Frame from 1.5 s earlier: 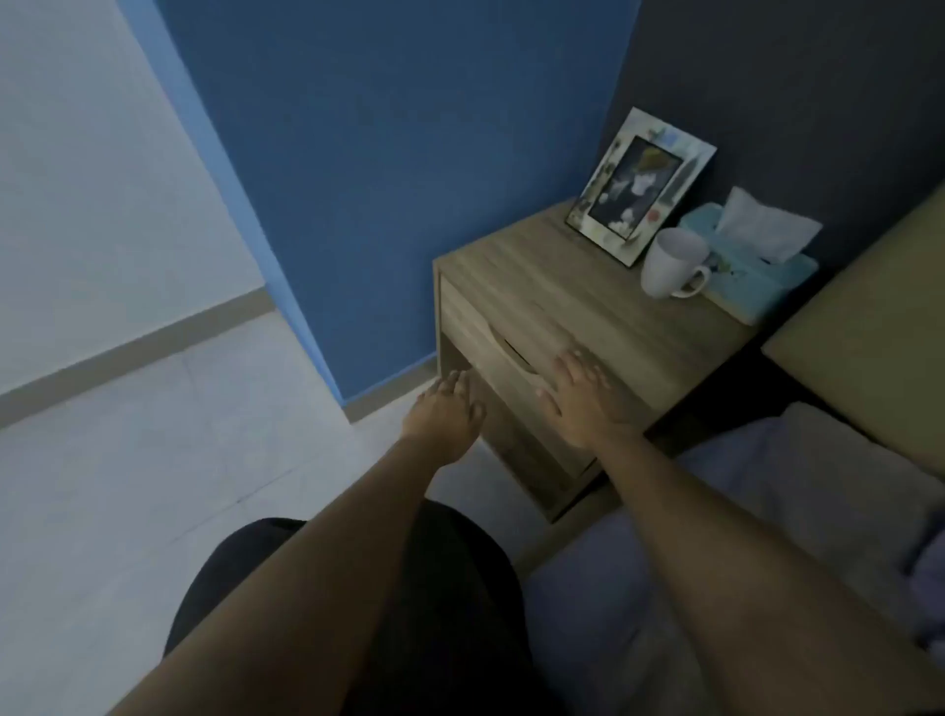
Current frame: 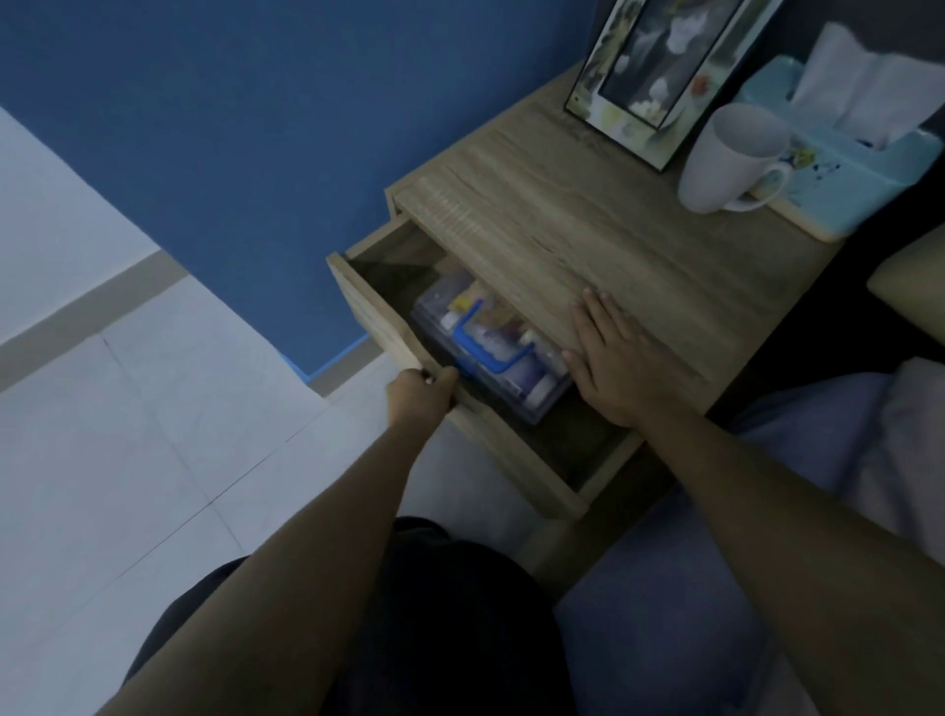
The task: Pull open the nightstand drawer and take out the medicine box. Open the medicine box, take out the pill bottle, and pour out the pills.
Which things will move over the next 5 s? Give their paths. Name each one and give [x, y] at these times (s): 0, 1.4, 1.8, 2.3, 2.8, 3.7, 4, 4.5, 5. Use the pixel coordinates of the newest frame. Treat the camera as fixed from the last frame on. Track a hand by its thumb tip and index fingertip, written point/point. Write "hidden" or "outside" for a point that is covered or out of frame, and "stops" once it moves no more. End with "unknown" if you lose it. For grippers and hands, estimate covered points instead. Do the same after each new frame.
wooden nightstand drawer: [465, 369] [466, 396] stops
clear medicine box with blue handle: [492, 343] [451, 380] [443, 372] [508, 203] [518, 172] [518, 172] [516, 174] [518, 167] [528, 169]
left hand: [446, 373]/[443, 387] [414, 335]/[400, 326] [394, 308]/[354, 312] [418, 123]/[372, 180] [442, 148]/[426, 169] [521, 203]/[521, 224] [510, 234]/[517, 252] [454, 234]/[415, 187] [441, 230]/[415, 155]
right hand: [567, 348]/[579, 301] [459, 407]/[540, 388] [457, 408]/[562, 382] [593, 187]/[711, 138] [583, 137]/[631, 108] [569, 170]/[570, 133] [569, 170]/[571, 132] [554, 216]/[572, 125] [598, 93]/[592, 46]

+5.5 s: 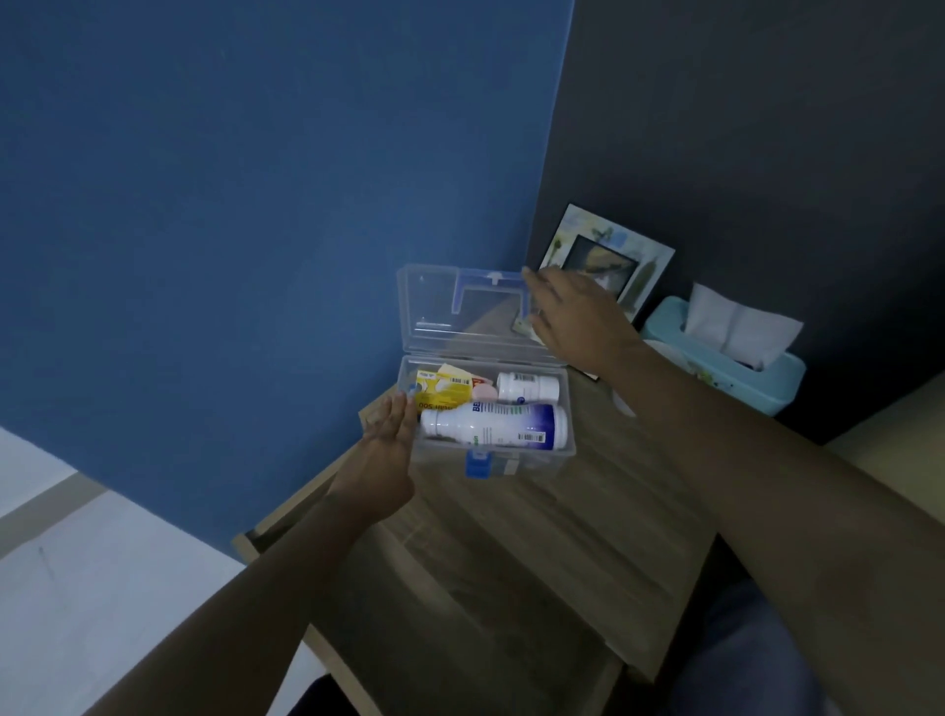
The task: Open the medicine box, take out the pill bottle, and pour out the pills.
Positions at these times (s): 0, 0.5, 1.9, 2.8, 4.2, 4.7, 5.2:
clear medicine box with blue handle: [486, 406] [486, 405] [487, 414] [538, 449] stops
small clear pill bottle: hidden hidden [477, 396] [547, 489] [598, 533] stops
pink pill bottle cap: [484, 393] [484, 393] [475, 390] [548, 483] [596, 530] [603, 540] [597, 531]
left hand: [397, 468]/[406, 392] [396, 464]/[406, 389] [395, 467]/[406, 391] [532, 519]/[534, 456] [608, 521]/[572, 528] [620, 539]/[589, 531] [593, 528]/[580, 503]
right hand: [535, 312]/[530, 269] [516, 304]/[526, 259] [479, 393]/[465, 379] [549, 492]/[538, 454] [597, 554]/[596, 484] [595, 571]/[610, 514] [589, 573]/[607, 509]

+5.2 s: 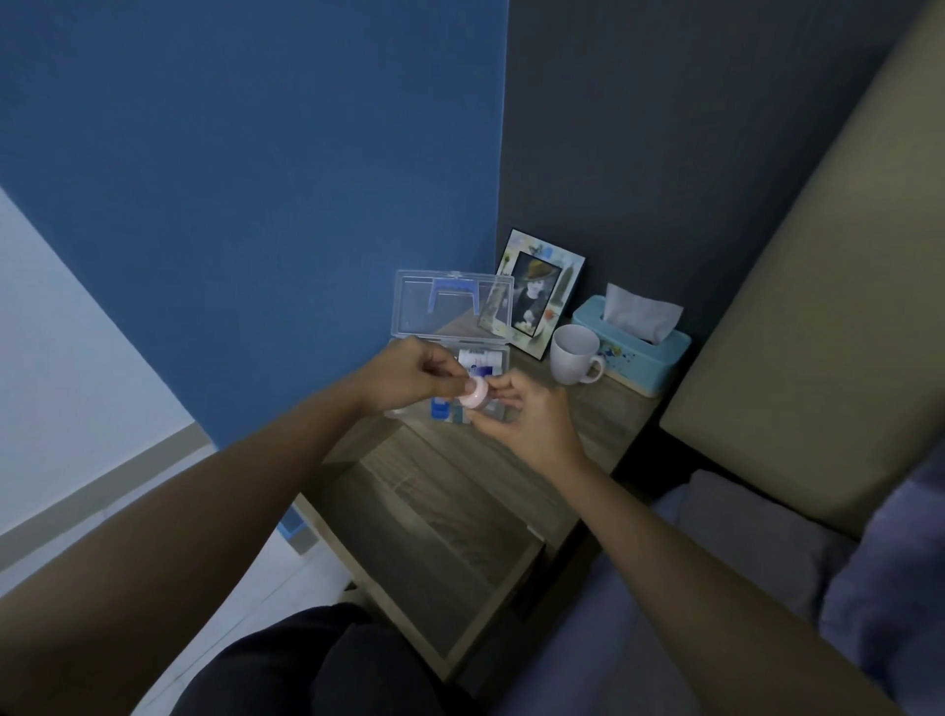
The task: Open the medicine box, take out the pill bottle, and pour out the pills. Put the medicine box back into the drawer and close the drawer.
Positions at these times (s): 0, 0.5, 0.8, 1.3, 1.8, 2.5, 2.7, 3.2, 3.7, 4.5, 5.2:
small clear pill bottle: [480, 397] [475, 394] [476, 394] [480, 393] [483, 395] [535, 456] [538, 469] stops
pink pill bottle cap: [474, 391] [470, 389] [471, 389] [474, 389] [477, 390] [500, 441] [501, 454] [511, 460] stops
white mug: [574, 354] [574, 354] [574, 354] [574, 354] [574, 354] [574, 354] [574, 354] [574, 354] [574, 354] [567, 349] [554, 397]
left hand: [470, 388]/[470, 383] [471, 387]/[469, 383] [473, 389]/[469, 381] [485, 381]/[473, 388] [489, 369]/[467, 395] [506, 451]/[503, 435] [507, 461]/[500, 443] [513, 464]/[510, 442] [493, 466]/[492, 437] stops
right hand: [470, 414]/[483, 384] [467, 411]/[479, 386] [468, 411]/[480, 385] [475, 410]/[488, 384] [478, 408]/[493, 384] [526, 473]/[537, 454] [530, 482]/[541, 466] [530, 488]/[540, 465] [575, 422]/[577, 423] [601, 347]/[578, 356] [592, 410]/[581, 410]

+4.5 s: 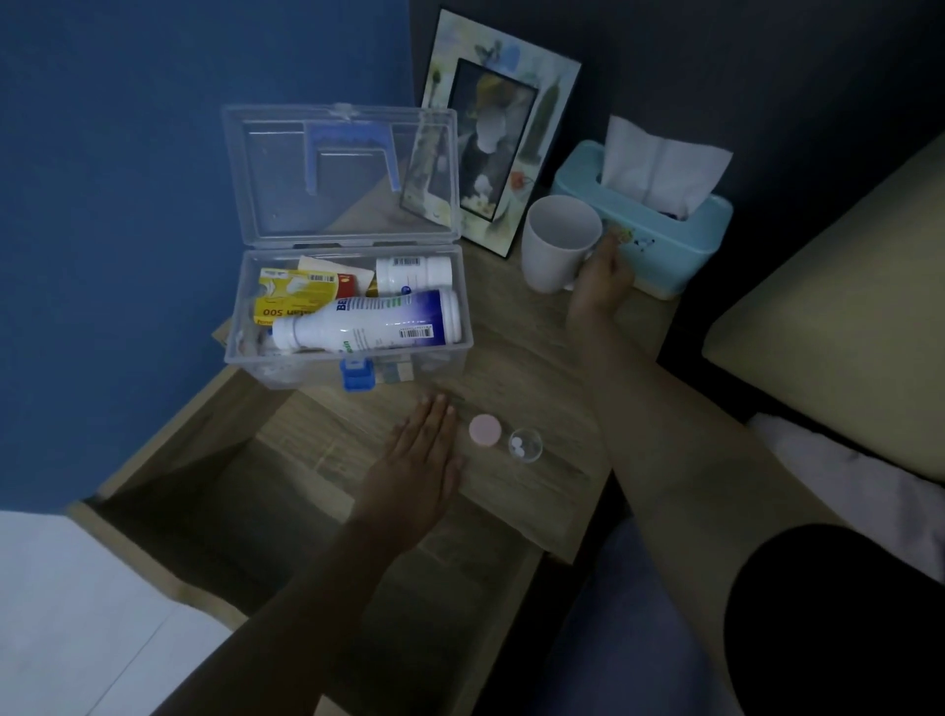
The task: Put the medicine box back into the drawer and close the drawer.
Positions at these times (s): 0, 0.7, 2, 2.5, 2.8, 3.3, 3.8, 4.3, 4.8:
clear medicine box with blue handle: [351, 313] [351, 313] [341, 306] [336, 307] [314, 307] [311, 310] stops
white mug: [560, 244] [556, 342] [544, 348] stops
left hand: [459, 453]/[450, 404] [459, 452]/[450, 399] [279, 316]/[233, 280] [249, 299]/[240, 292] [158, 274]/[257, 292] [256, 291]/[275, 295] [242, 393]/[271, 399] [345, 429]/[368, 380] [347, 389]/[363, 389]
right hand: [609, 232]/[572, 251] [605, 342]/[593, 350] [444, 154]/[464, 162] [448, 77]/[446, 98] [417, 233]/[425, 191] [378, 356]/[364, 262] [365, 346]/[356, 271] [370, 340]/[357, 273] [362, 347]/[358, 274]

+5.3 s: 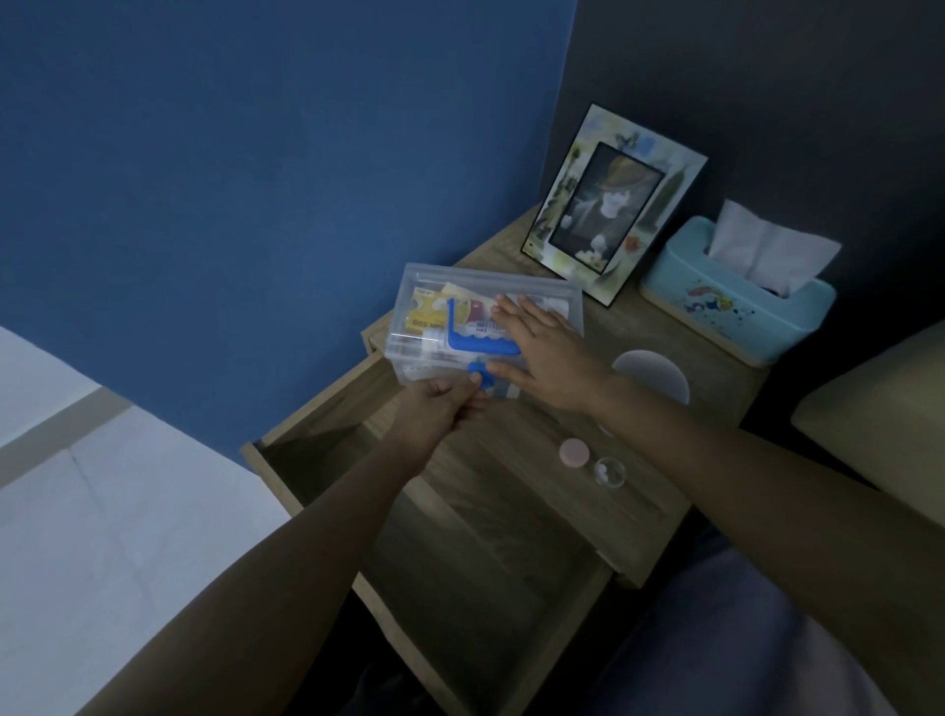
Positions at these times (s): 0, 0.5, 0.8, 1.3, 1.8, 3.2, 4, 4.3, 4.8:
wooden nightstand drawer: [440, 531] [440, 531] [440, 531] [440, 531] [440, 531] [440, 531] [440, 531] [427, 520] [445, 488]
clear medicine box with blue handle: [484, 331] [483, 329] [483, 329] [486, 330] [449, 318] [424, 516] [408, 517] stops
left hand: [474, 376]/[485, 393] [472, 387]/[476, 403] [439, 395]/[443, 410] [419, 296]/[400, 324] [373, 273]/[361, 317] [380, 469]/[373, 458] [317, 451]/[295, 428] [280, 463]/[286, 473] [341, 402]/[358, 411]
right hand: [488, 361]/[494, 305] [486, 362]/[496, 304] [485, 362]/[496, 305] [529, 294]/[582, 272] [508, 286]/[579, 249] [454, 556]/[518, 513] [425, 500]/[457, 467] [453, 440]/[480, 397] [458, 440]/[482, 399]

